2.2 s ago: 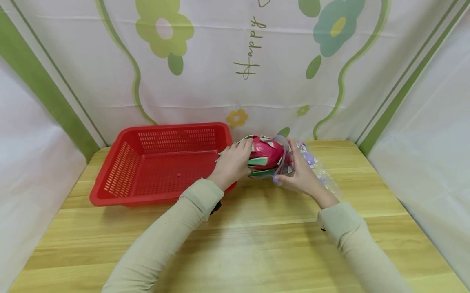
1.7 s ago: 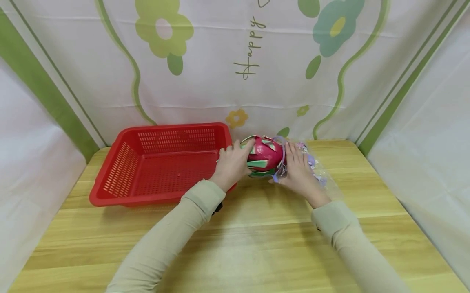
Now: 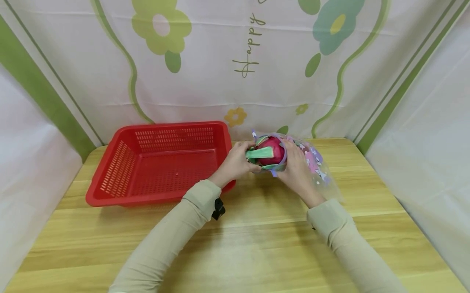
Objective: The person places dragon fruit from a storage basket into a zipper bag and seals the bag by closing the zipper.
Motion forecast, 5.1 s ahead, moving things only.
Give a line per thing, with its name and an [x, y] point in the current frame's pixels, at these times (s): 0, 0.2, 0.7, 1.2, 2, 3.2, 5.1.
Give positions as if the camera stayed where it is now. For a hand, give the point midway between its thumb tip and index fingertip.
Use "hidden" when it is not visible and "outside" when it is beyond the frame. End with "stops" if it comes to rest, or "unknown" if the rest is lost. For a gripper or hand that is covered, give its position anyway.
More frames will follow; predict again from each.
pink dragon fruit with green leaves: [269, 152] [269, 152] [272, 154] [275, 155] [281, 157] [300, 155] [259, 164]
clear printed zipper bag with purple zip: [305, 165] [305, 165] [305, 164] [303, 161] [303, 158] [302, 153] [282, 153]
left hand: [259, 155] [258, 152] [255, 146] [268, 147] [267, 149] [246, 137] [244, 125]
right hand: [278, 155] [278, 156] [278, 157] [281, 157] [279, 160] [309, 134] [339, 119]

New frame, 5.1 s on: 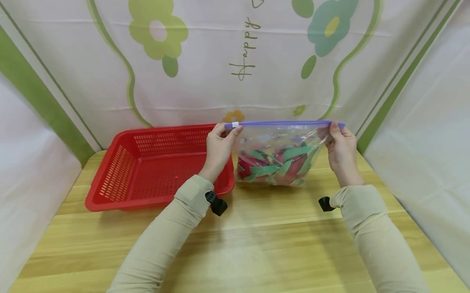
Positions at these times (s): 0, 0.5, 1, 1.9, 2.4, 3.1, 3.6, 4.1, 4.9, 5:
clear printed zipper bag with purple zip: [279, 154] [277, 151] [277, 152] [278, 163] [272, 169] [271, 170] [273, 170] [275, 171] [272, 167] [273, 166]
left hand: [241, 128] [241, 127] [237, 128] [243, 133] [244, 138] [245, 138] [241, 136] [254, 139] [245, 138] [245, 138]
right hand: [334, 120] [330, 108] [326, 111] [286, 104] [246, 136] [246, 142] [257, 145] [259, 145] [270, 148] [270, 147]

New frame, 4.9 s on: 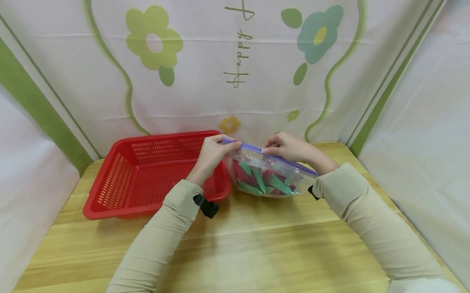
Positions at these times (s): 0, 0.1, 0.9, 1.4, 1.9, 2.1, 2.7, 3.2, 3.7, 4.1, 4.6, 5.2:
pink dragon fruit with green leaves: [250, 175] [249, 174] [250, 174] [249, 170] [248, 168] [248, 167] [248, 167] [249, 169] [257, 173] [262, 177] [258, 175] [253, 174]
clear printed zipper bag with purple zip: [267, 171] [267, 170] [271, 170] [272, 166] [270, 164] [270, 163] [270, 162] [272, 162] [278, 166] [283, 174] [284, 180] [277, 181]
left hand: [240, 143] [239, 143] [255, 147] [249, 142] [247, 142] [246, 141] [246, 142] [247, 143] [254, 147] [261, 159] [263, 171] [252, 168]
right hand: [264, 152] [264, 151] [268, 149] [278, 146] [289, 146] [294, 144] [310, 144] [321, 140] [325, 146] [328, 158] [307, 159] [294, 169]

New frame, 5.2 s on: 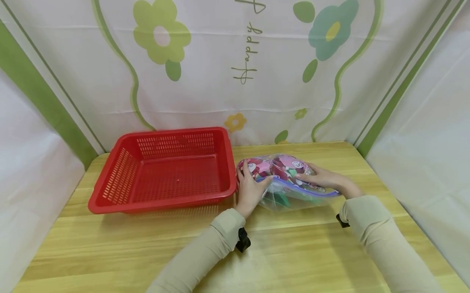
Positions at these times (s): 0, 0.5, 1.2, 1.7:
pink dragon fruit with green leaves: [259, 173] [259, 173] [258, 170] [266, 162]
clear printed zipper bag with purple zip: [283, 181] [281, 180] [279, 178] [286, 168]
left hand: [259, 167] [260, 169] [262, 169] [268, 162]
right hand: [301, 169] [297, 169] [298, 168] [309, 157]

